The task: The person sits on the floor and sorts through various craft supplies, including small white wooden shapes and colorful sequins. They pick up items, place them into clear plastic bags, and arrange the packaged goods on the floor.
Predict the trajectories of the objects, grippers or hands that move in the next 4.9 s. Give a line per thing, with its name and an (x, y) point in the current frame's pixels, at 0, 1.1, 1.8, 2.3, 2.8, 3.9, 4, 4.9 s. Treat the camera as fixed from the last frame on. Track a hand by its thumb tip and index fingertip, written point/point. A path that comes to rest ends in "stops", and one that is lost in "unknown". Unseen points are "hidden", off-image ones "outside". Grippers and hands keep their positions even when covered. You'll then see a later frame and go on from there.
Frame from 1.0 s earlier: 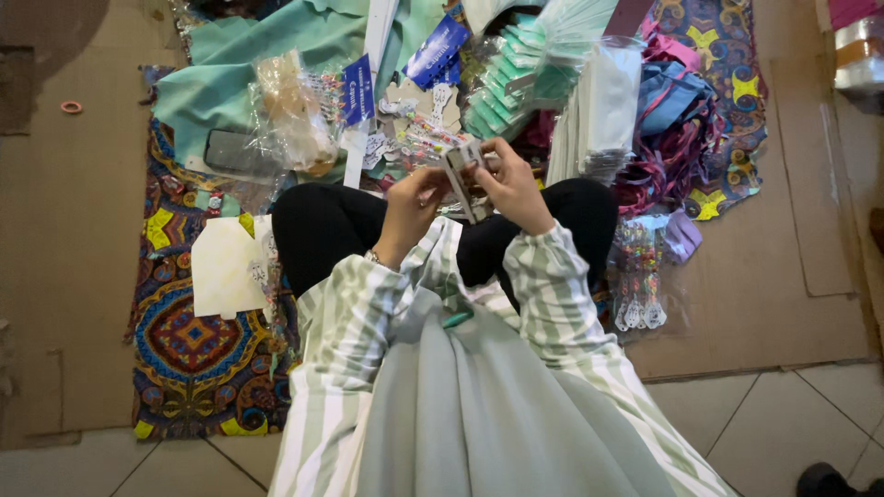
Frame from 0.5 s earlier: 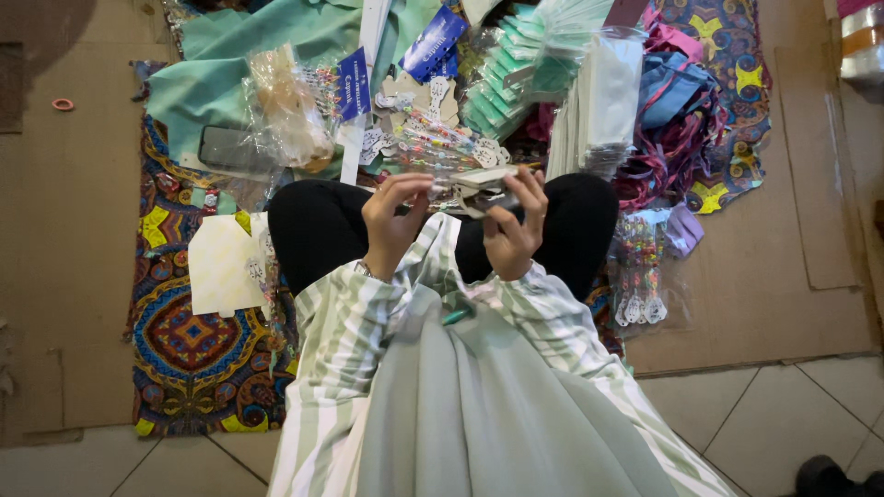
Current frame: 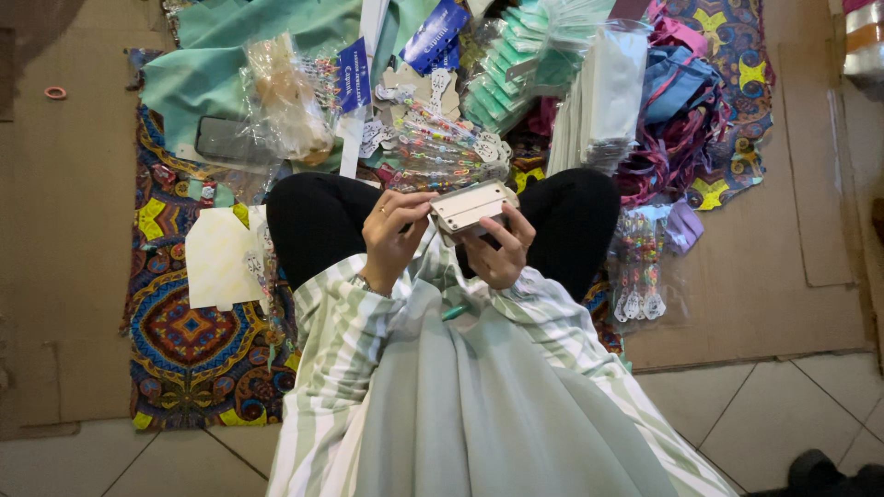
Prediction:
beige metal hole punch: (474, 208) (467, 206) (508, 158) (486, 160) (472, 175) (494, 161) (494, 164) (489, 216)
clear packet of beads with white tag: (425, 211) (428, 208) (436, 189) (272, 203) (246, 259) (267, 280) stops
clear packet of beads with white tag: hidden hidden hidden hidden (456, 136) (440, 171) (443, 166) (440, 220)
left hand: (427, 203)/(432, 211) (424, 202)/(436, 205) (432, 188)/(437, 174) (245, 195)/(242, 186) (238, 260)/(230, 240) (422, 175)/(425, 166) (426, 180)/(432, 171) (440, 219)/(447, 222)
right hand: (463, 234)/(463, 239) (471, 213)/(463, 215) (509, 167)/(521, 158) (491, 158)/(489, 146) (482, 166)/(492, 153) (491, 180)/(502, 176) (493, 180)/(498, 186) (481, 240)/(491, 237)

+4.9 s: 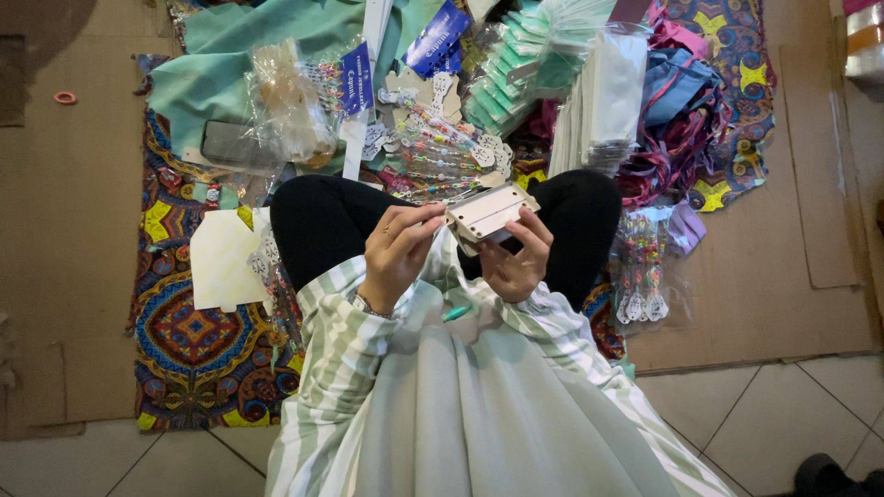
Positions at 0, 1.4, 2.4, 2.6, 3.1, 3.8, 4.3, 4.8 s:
beige metal hole punch: (489, 215) (518, 145) (516, 144) (506, 149) (445, 182) (508, 141) (505, 142) (499, 147)
clear packet of beads with white tag: (439, 218) (249, 271) (267, 277) stops
clear packet of beads with white tag: hidden hidden hidden hidden (426, 168) (388, 113) (366, 178) (408, 165)
left hand: (439, 217)/(446, 220) (225, 271)/(224, 261) (355, 174)/(349, 158) (449, 189)/(444, 171) (451, 192)/(441, 187) (412, 113)/(396, 116) (368, 146)/(356, 123) (412, 159)/(401, 154)
right hand: (481, 239)/(491, 235) (518, 144)/(534, 144) (516, 148)/(532, 146) (508, 149)/(517, 135) (453, 177)/(432, 135) (512, 139)/(516, 130) (509, 137)/(515, 128) (509, 167)/(513, 149)

